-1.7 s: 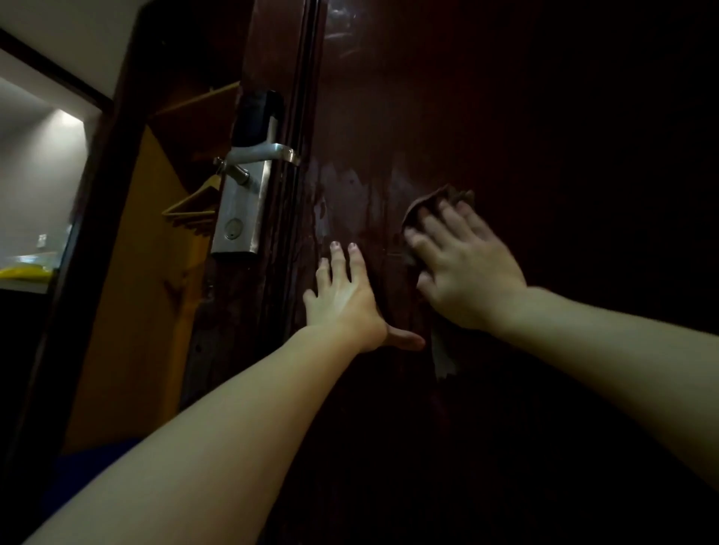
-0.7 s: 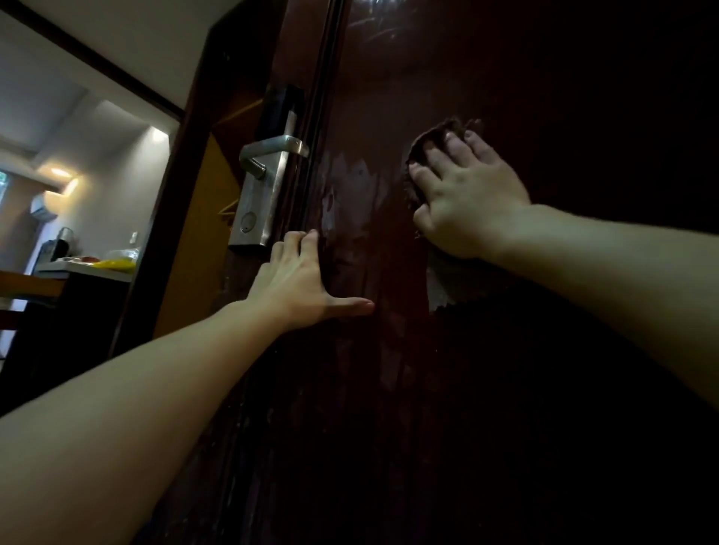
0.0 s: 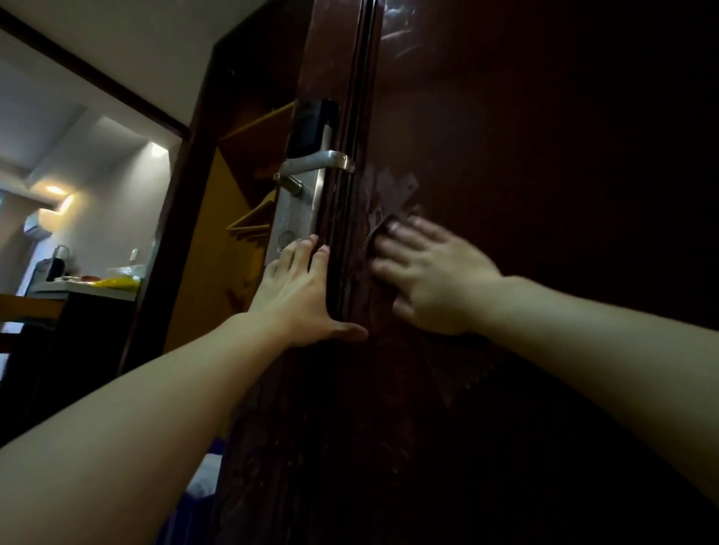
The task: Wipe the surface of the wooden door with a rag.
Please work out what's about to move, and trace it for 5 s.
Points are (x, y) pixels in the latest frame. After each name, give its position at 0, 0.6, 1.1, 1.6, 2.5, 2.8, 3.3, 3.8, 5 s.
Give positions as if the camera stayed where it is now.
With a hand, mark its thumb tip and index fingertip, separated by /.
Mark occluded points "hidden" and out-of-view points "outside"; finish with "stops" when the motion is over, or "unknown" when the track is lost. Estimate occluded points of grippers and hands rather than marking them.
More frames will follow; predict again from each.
brown rag with zigzag edges: (433, 298) (399, 313) (383, 280) (376, 272) (379, 277) (376, 232) (333, 212) (334, 273) (320, 346)
left hand: (368, 331)/(325, 237) (347, 322)/(318, 223) (327, 322)/(318, 225) (325, 321)/(317, 229) (321, 327)/(299, 224) (323, 329)/(310, 231) (321, 329)/(293, 232) (323, 326)/(259, 255) (299, 346)/(262, 268)
right hand: (382, 295)/(364, 248) (374, 331)/(362, 304) (359, 293)/(352, 262) (339, 282)/(338, 238) (343, 261)/(351, 227) (375, 211)/(378, 149) (307, 192)/(305, 168) (318, 266)/(300, 234) (294, 352)/(293, 338)

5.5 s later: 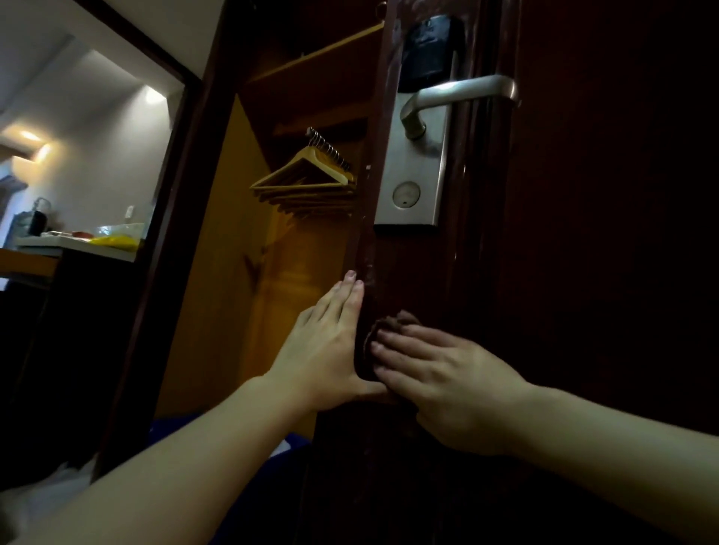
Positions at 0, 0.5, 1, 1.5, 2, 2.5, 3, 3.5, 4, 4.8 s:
brown rag with zigzag edges: (433, 388) (404, 392) (417, 367) (385, 407) (459, 389) (458, 419) (449, 427) (431, 440) (395, 466) outside
left hand: (392, 384)/(361, 273) (358, 433)/(338, 313) (357, 442)/(323, 317) (350, 430)/(321, 317) (354, 417)/(363, 314) (345, 451)/(357, 354) (320, 516)/(331, 415) outside/(302, 438) outside/(294, 449) outside/(285, 503)
right hand: (409, 398)/(389, 365) (363, 407)/(338, 358) (391, 387)/(382, 356) (345, 417)/(320, 370) (437, 402)/(422, 360) (432, 418)/(410, 373) (423, 428)/(405, 379) (403, 432)/(389, 386) (355, 460)/(345, 407) outside

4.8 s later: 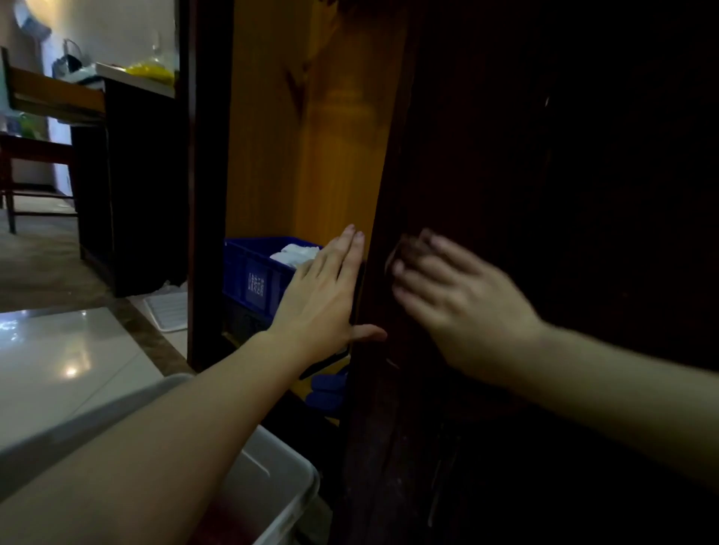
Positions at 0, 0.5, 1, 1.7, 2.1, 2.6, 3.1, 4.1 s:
brown rag with zigzag edges: (453, 315) (452, 344) (466, 308) (412, 432) (427, 374) (405, 418) (414, 479) outside
left hand: (388, 332)/(357, 229) (383, 395)/(364, 294) (381, 446)/(351, 356) (373, 446)/(353, 373) (389, 481)/(356, 394) (366, 505)/(347, 401) (350, 522)/(344, 440) outside/(337, 493)
right hand: (426, 312)/(414, 281) (428, 346)/(416, 313) (429, 302)/(421, 261) (381, 441)/(351, 395) (400, 376)/(385, 333) (371, 423)/(348, 376) (392, 481)/(368, 436) outside

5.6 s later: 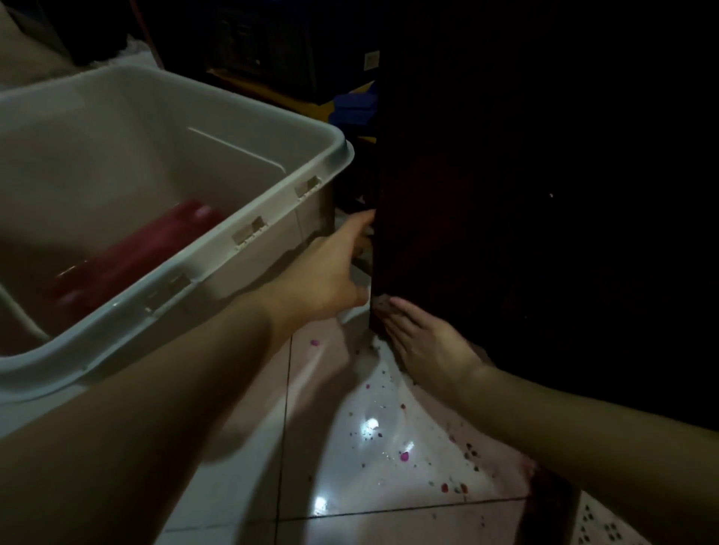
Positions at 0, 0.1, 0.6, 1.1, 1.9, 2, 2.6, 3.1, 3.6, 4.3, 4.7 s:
brown rag with zigzag edges: (418, 343) (422, 360) (402, 255) (484, 336) outside (678, 274) hidden hidden hidden hidden hidden
left hand: (369, 296)/(375, 209) (380, 292)/(378, 208) (360, 248)/(360, 170) (381, 229)/(375, 137) (496, 179)/outside (508, 180)/outside unknown
right hand: (403, 357)/(370, 318) (421, 378)/(384, 342) (377, 273)/(348, 229) (474, 351)/(432, 303) (690, 232)/(621, 99) (633, 304)/(554, 205) unknown

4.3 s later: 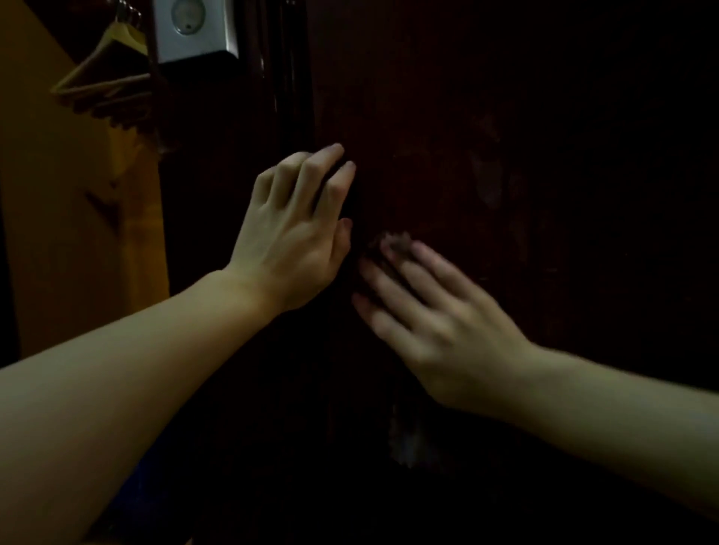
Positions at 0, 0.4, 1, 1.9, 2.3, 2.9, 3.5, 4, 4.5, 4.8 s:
brown rag with zigzag edges: (421, 348) (431, 336) (554, 279) (646, 277) outside outside outside outside outside outside
left hand: (347, 216)/(342, 163) (347, 221)/(340, 169) (354, 227)/(352, 171) (552, 192)/(535, 120) (615, 178)/(591, 105) outside outside outside outside outside
right hand: (396, 321)/(372, 284) (413, 312)/(386, 271) (535, 264)/(507, 196) (592, 269)/(580, 193) (671, 259)/(671, 174) outside outside outside outside outside

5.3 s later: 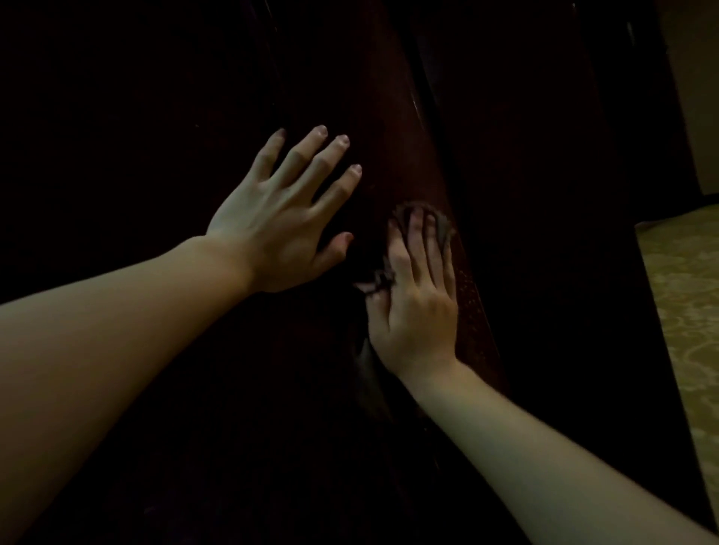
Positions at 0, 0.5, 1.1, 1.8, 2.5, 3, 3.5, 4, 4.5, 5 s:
brown rag with zigzag edges: (402, 303) (426, 315) (440, 362) (467, 411) (467, 424) (481, 483) (502, 523) outside outside outside
left hand: (352, 235)/(350, 160) (393, 243)/(387, 163) (425, 242)/(405, 159) (429, 268)/(412, 191) (437, 333)/(446, 280) (453, 388)/(468, 322) (468, 424)/(480, 357) (479, 468)/(499, 397) (488, 506)/(510, 432) (494, 521)/(518, 441)
right hand: (376, 281)/(396, 226) (401, 292)/(422, 240) (417, 331)/(443, 285) (441, 385)/(463, 337) (440, 389)/(463, 344) (457, 438)/(482, 396) (491, 482)/(503, 445) (503, 511)/(514, 467) outside/(545, 517) outside

